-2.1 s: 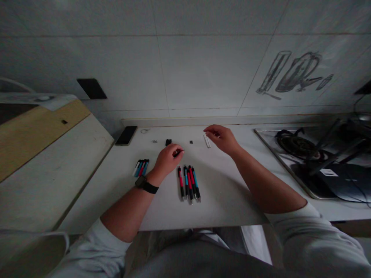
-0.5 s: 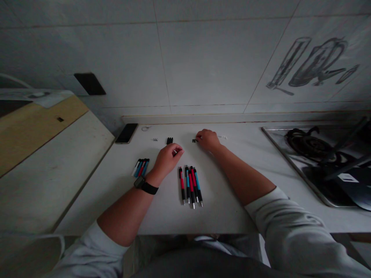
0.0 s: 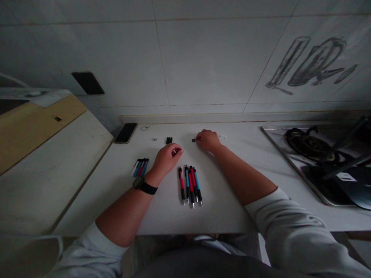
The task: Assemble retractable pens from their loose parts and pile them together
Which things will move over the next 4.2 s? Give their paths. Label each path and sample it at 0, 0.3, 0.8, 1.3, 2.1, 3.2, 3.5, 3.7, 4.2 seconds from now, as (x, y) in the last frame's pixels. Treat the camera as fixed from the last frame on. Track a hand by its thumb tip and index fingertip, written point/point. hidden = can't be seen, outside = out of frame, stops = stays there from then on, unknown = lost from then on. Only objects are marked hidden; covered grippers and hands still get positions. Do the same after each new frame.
black pen grip section: (175, 151) (175, 152) (179, 154) (191, 150) (188, 150) (189, 152) stops
silver pen tip: hidden hidden hidden (184, 150) (182, 150) (177, 147) (154, 135) (153, 134) hidden
left hand: (182, 151)/(181, 151) (182, 151)/(181, 151) (186, 156)/(184, 149) (185, 153)/(185, 152) (181, 148)/(179, 156) (177, 146)/(177, 151) (154, 136)/(156, 136) (152, 136)/(155, 136) (157, 141)/(160, 141)
right hand: (199, 140)/(198, 140) (198, 141)/(197, 141) (189, 144)/(191, 149) (195, 148)/(197, 155) (193, 149)/(192, 155) (192, 155)/(192, 152) stops

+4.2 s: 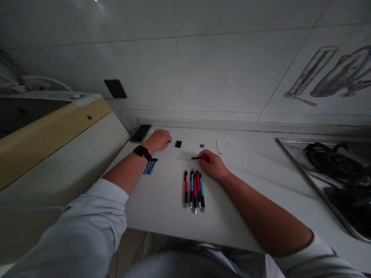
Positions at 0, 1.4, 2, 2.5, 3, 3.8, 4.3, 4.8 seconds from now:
black pen grip section: (197, 158) hidden (197, 158) (189, 147) (183, 143) stops
left hand: (168, 143)/(170, 144) (210, 169)/(216, 171) (197, 164)/(203, 155) (189, 154)/(191, 145) (184, 149)/(185, 142) (183, 149)/(183, 142) (187, 146)/(188, 140) (222, 181)/(215, 180)

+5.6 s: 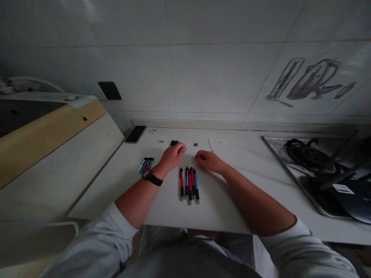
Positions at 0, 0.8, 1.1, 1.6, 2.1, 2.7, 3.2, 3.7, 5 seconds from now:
blue pen barrel: (196, 181) (200, 180) (203, 171) (193, 155) stops
black pen grip with refill: (197, 195) (200, 192) (211, 186) (201, 158) (201, 153) (201, 153) (201, 153) (201, 154) (203, 156)
left hand: (185, 148)/(186, 150) (187, 151)/(188, 152) (188, 151)/(189, 152) (190, 156)/(191, 157) (189, 154)/(190, 153) stops
right hand: (196, 161)/(196, 161) (199, 167)/(200, 165) (201, 169)/(199, 162) (196, 159)/(194, 154) (200, 153)/(197, 153) (201, 153)/(198, 153) (200, 154)/(200, 151) (200, 156)/(199, 153) (200, 156)/(198, 157)

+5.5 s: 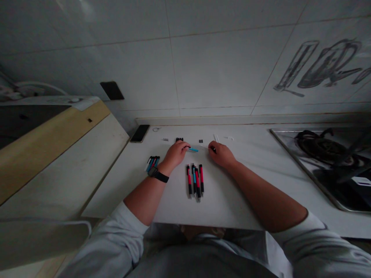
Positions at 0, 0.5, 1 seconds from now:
blue pen barrel: (192, 150) (193, 152) (170, 144)
left hand: (187, 148)/(191, 148) (191, 151)/(194, 148) (165, 137)/(168, 135)

